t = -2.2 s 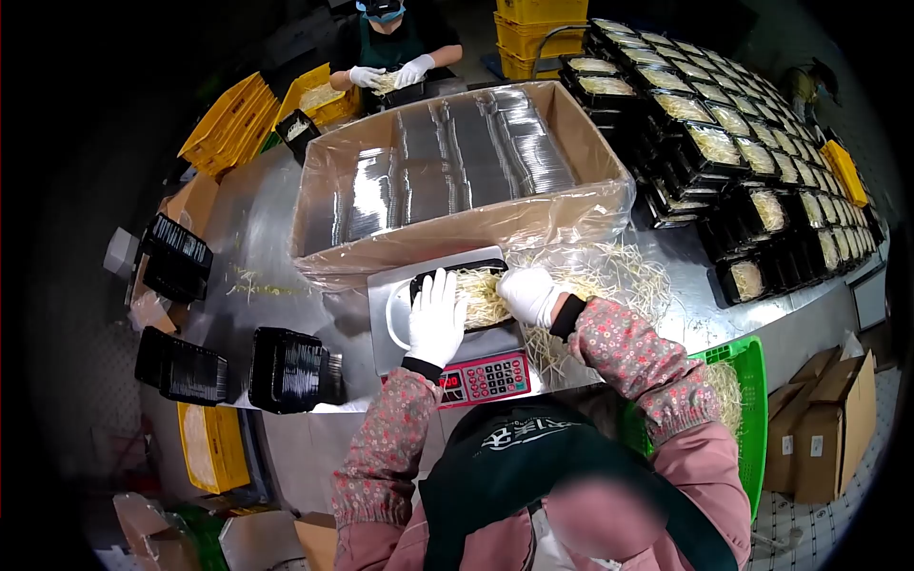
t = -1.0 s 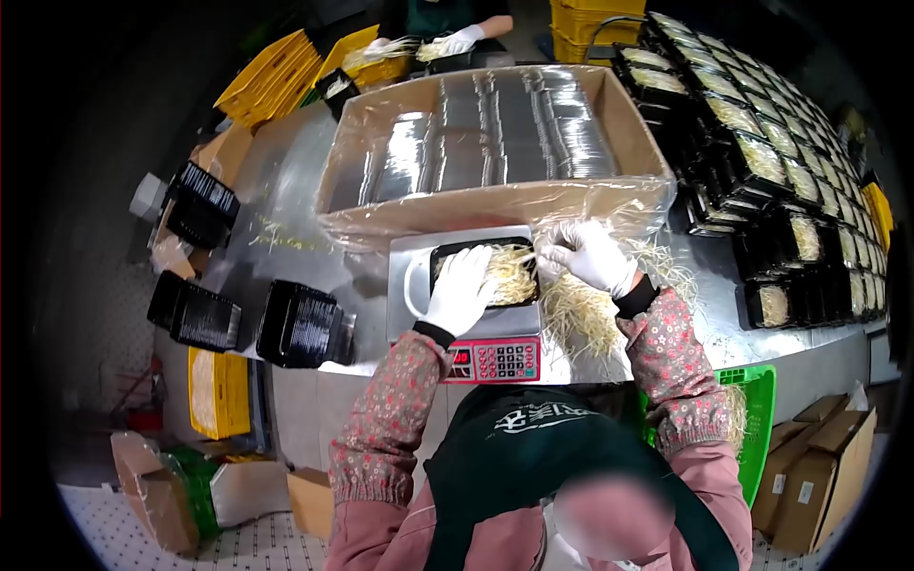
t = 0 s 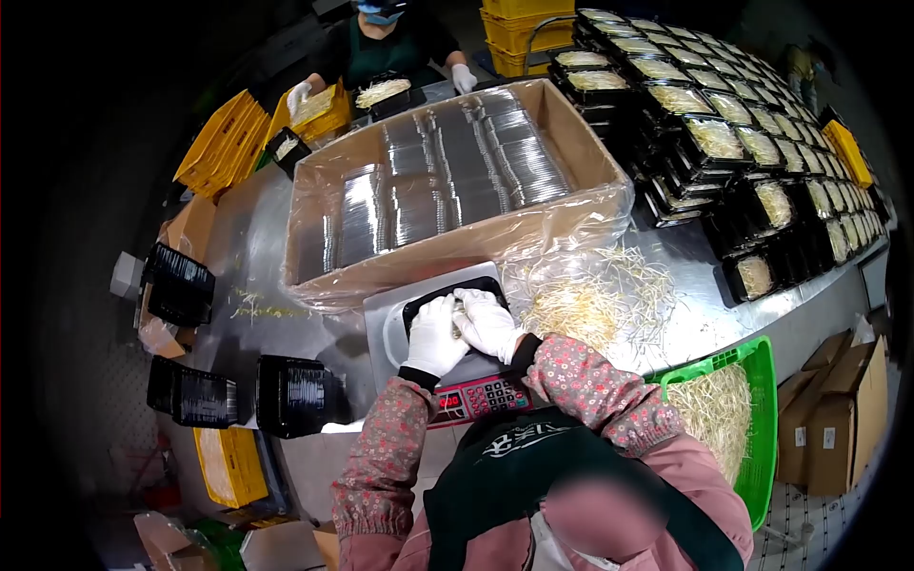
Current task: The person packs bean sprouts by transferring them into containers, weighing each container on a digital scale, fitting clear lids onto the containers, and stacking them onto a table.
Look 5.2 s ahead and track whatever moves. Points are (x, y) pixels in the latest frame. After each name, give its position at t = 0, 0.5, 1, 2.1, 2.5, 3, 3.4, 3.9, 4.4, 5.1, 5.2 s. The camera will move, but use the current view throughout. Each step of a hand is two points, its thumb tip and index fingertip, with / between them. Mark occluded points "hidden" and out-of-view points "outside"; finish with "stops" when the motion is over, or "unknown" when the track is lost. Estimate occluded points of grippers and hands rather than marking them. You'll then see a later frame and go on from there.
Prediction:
black plastic tray: (457, 314) (457, 314) (457, 314) (457, 314) (459, 321) (458, 323) (456, 315) (453, 312) (569, 290) (768, 277) (764, 272)
clear plastic lid: hidden hidden (520, 164) (444, 310) (457, 318) (456, 323) (455, 314) (452, 311) (569, 288) (769, 275) (765, 270)
left hand: (469, 328)/(454, 297) (473, 337)/(442, 299) (392, 352)/(388, 335) (411, 345)/(390, 311) (407, 319)/(404, 306) (412, 341)/(411, 335) (421, 356)/(424, 356) (455, 340)/(479, 339) (404, 336)/(371, 321) (568, 318)/(571, 302) (539, 307)/(542, 292)
right hand: (456, 313)/(458, 296) (530, 206)/(527, 195) (541, 194)/(537, 187) (499, 301)/(485, 272) (479, 281)/(484, 277) (496, 309)/(506, 304) (503, 322)/(511, 317) (416, 321)/(413, 287) (596, 279)/(595, 282) (772, 293)/(767, 294) (770, 285)/(766, 288)

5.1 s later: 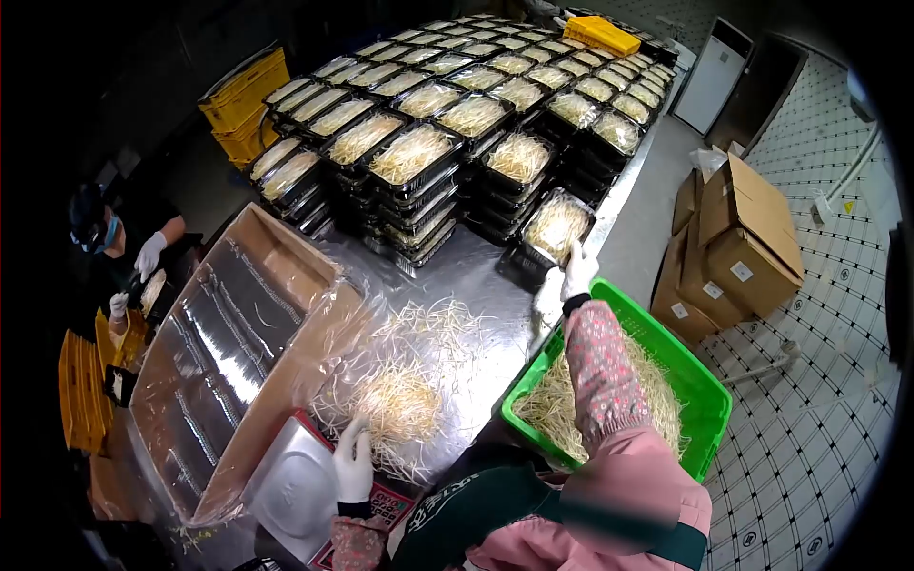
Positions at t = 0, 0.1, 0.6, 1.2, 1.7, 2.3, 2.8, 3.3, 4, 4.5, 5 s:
black plastic tray: hidden hidden outside outside (414, 363) (427, 364) stops
left hand: (364, 437)/(359, 419) (336, 443)/(333, 427) outside outside (412, 395)/(415, 386) (599, 411)/(599, 398) (575, 393)/(573, 388) (585, 368)/(573, 381) (626, 398)/(626, 391) (585, 382)/(582, 375) (600, 387)/(598, 377)
right hand: (570, 241)/(566, 244) (568, 230)/(567, 234) (552, 266)/(564, 255) (472, 409)/(476, 378) (458, 484)/(452, 460) (648, 405)/(682, 392) (666, 418)/(681, 403) (665, 410)/(680, 385) (649, 410)/(650, 395) (650, 414)/(655, 403) (643, 420)/(654, 405)

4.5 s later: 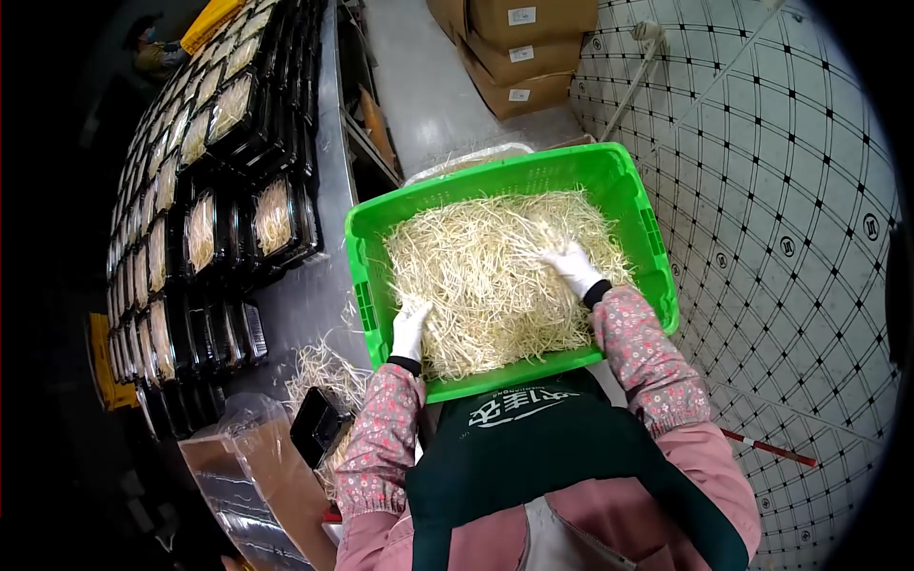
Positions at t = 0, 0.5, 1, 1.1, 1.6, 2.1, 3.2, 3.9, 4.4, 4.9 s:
handful of bean sprouts: hidden hidden hidden hidden (474, 268) (485, 263) (483, 262) (471, 296) (481, 298) (468, 310)
left hand: (434, 302)/(431, 294) (449, 293)/(444, 282) (478, 319)/(466, 296) (483, 326)/(476, 314) (462, 307)/(442, 243) (452, 303)/(443, 290) (471, 288)/(455, 245) (438, 316)/(436, 290) (455, 339)/(432, 308) (460, 335)/(448, 318)
right hand: (531, 257)/(530, 237) (526, 273)/(528, 242) (473, 258)/(465, 225) (483, 257)/(474, 216) (506, 296)/(473, 228) (518, 240)/(509, 223) (516, 268)/(498, 228) (547, 194)/(554, 188) (499, 241)/(506, 198) (489, 322)/(477, 263)

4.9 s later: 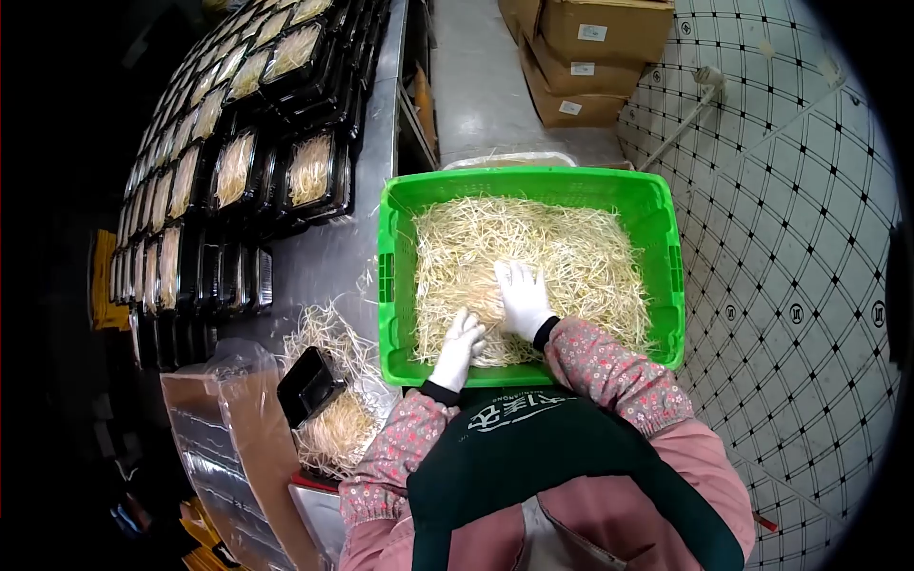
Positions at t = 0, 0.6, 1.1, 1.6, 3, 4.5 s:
black plastic tray: (310, 387) (310, 384) (293, 393) (299, 516) (305, 543) (313, 527)
handful of bean sprouts: (486, 304) (504, 255) (412, 307) (298, 527) (305, 544) (314, 532)
left hand: (473, 326)/(464, 307) (283, 420)/(289, 427) (279, 430)/(265, 429) (302, 528)/(282, 521) outside (333, 532)/(290, 538)
right hand: (503, 320)/(505, 260) (523, 280)/(519, 222) (441, 323)/(421, 275) (308, 524)/(280, 521) (267, 450)/(270, 443) (330, 530)/(299, 530)

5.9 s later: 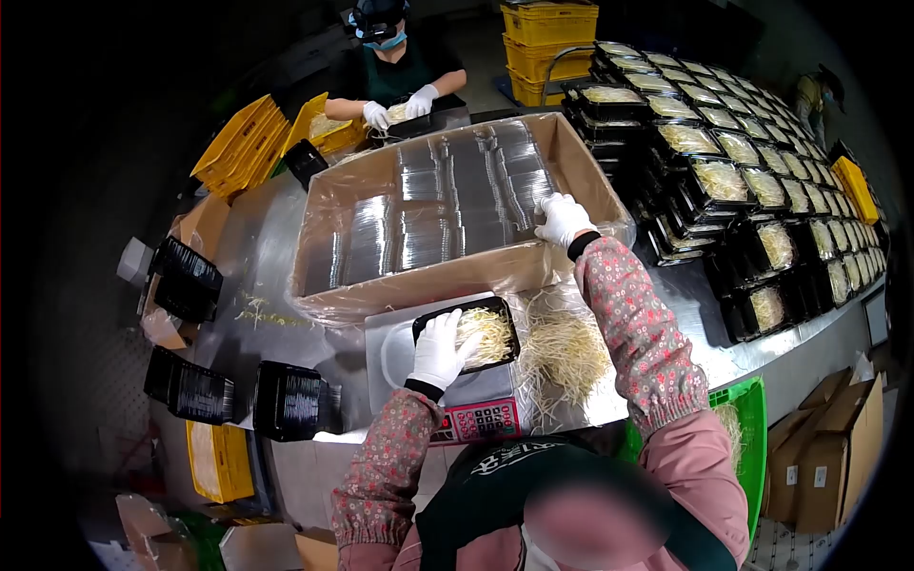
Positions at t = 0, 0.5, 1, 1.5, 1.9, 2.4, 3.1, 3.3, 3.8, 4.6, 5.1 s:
black plastic tray: (467, 337) (467, 337) (467, 337) (466, 339) (468, 344) (459, 343) (446, 337) (470, 338) (656, 344) (780, 304) (780, 301)
clear plastic lid: hidden (531, 197) (436, 353) (466, 336) (468, 341) (458, 342) (445, 336) (470, 336) (658, 343) (781, 302) (782, 299)
black plastic tray: hidden hidden hidden hidden hidden hidden hidden hidden hidden (322, 390) (294, 393)
handful of bean sprouts: (478, 335) (478, 335) (478, 335) (467, 338) (469, 345) (459, 344) (443, 344) (470, 339) (655, 345) (780, 303) (782, 300)
left hand: (478, 337)/(459, 313) (381, 337)/(388, 324) (363, 337)/(374, 315) (415, 325)/(411, 316) (420, 330)/(425, 324) (427, 377)/(424, 376) (436, 362)/(461, 370) (439, 363)/(452, 368) (563, 370)/(562, 336) (382, 355)/(360, 339) (286, 401)/(278, 396)
right hand: (539, 231)/(540, 214) (549, 216)/(549, 211) (482, 367)/(460, 354) (495, 302)/(501, 296) (493, 301)/(496, 305) (506, 350)/(514, 348) (419, 327)/(422, 301) (495, 315)/(496, 309) (690, 354)/(685, 355) (784, 320)/(779, 322) (739, 345)/(740, 342)

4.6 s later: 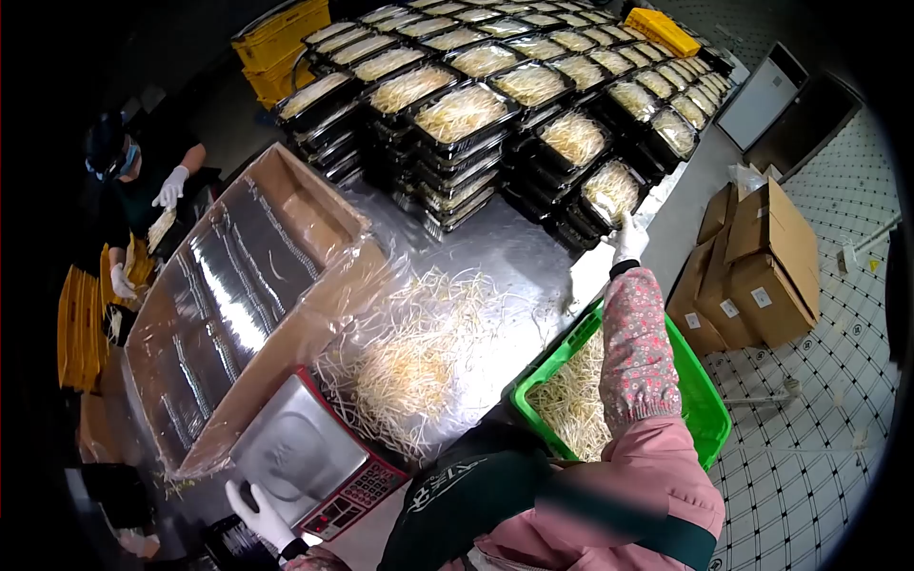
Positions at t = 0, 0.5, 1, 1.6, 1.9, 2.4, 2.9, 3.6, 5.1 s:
black plastic tray: (236, 544) (236, 543) (217, 423) (411, 322) stops
handful of bean sprouts: hidden hidden hidden hidden hidden (618, 402) (603, 411) (584, 420) (623, 410)
left hand: (251, 489)/(228, 485) (237, 553)/(231, 551) (252, 457)/(243, 451) (525, 403)/(544, 359) (599, 425)/(635, 381) (603, 395)/(617, 391) (591, 403)/(612, 392) (568, 420)/(598, 392) (599, 402)/(610, 388)
right hand: (625, 207)/(619, 212) (579, 269)/(580, 262) (460, 430)/(458, 414) (654, 477)/(675, 467) (645, 431)/(676, 406) (637, 414)/(639, 399) (620, 420)/(620, 406) (596, 439)/(608, 408) (638, 426)/(645, 412)

